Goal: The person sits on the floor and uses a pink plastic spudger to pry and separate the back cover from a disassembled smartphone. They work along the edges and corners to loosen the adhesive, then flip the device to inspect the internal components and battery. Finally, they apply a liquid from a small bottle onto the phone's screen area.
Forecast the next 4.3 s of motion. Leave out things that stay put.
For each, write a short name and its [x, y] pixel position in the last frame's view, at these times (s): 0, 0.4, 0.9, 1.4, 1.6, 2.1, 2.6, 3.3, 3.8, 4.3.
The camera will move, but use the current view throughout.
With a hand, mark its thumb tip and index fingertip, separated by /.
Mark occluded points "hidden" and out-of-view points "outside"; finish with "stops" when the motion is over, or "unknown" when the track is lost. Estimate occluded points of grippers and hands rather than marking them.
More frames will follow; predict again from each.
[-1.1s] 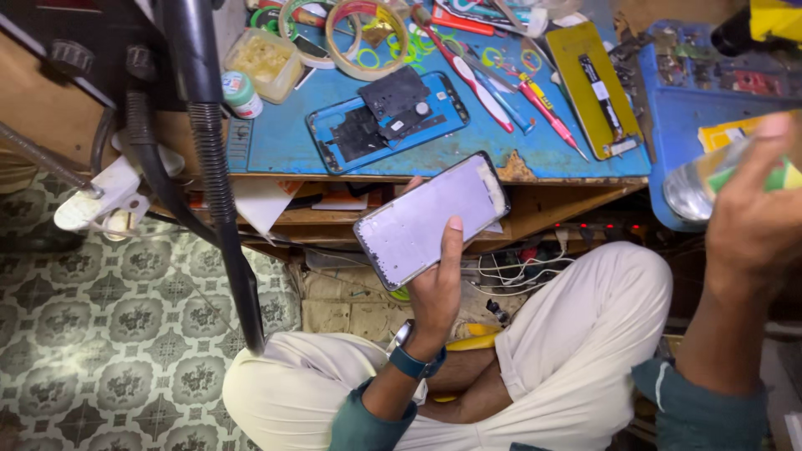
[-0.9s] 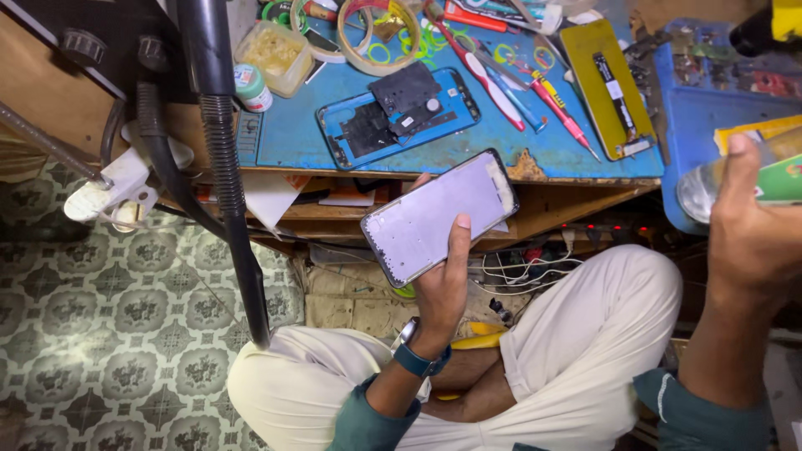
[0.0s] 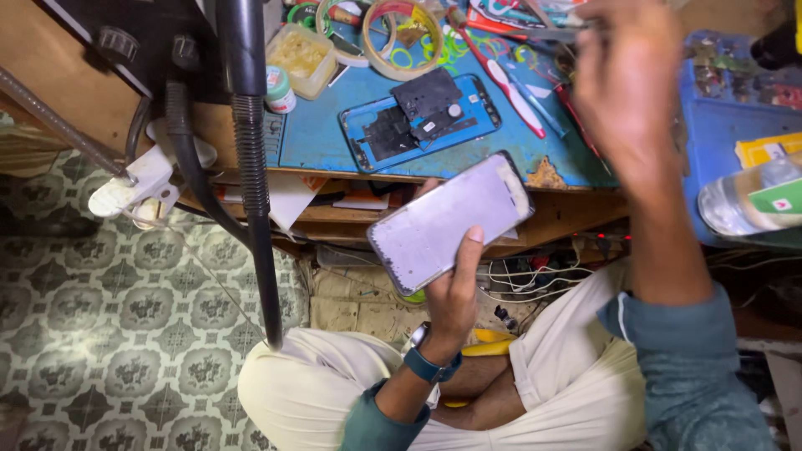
smartphone with pale screen panel: [449, 222] [439, 218] [435, 215] [438, 223] [438, 216] [439, 218] [437, 215] [439, 216] [443, 214] [470, 271]
thin metal pry tool: [551, 34] [593, 137] [584, 242] [571, 119] [674, 152] [558, 238] [580, 121] [605, 68] [611, 206] [543, 84]
left hand: [471, 231]/[430, 187] [462, 223]/[420, 185] [461, 220]/[417, 183] [465, 222]/[420, 187] [464, 220]/[419, 183] [467, 219]/[421, 183] [463, 219]/[419, 181] [466, 219]/[422, 182] [471, 218]/[429, 181] [470, 285]/[444, 253]
right hand: [590, 39]/[590, 31] [626, 127]/[639, 108] [556, 207]/[555, 195] [570, 125]/[584, 119] [605, 134]/[594, 136] [538, 209]/[536, 194] [558, 90]/[562, 71] [601, 101]/[616, 78] [592, 155]/[595, 147] [555, 100]/[564, 85]

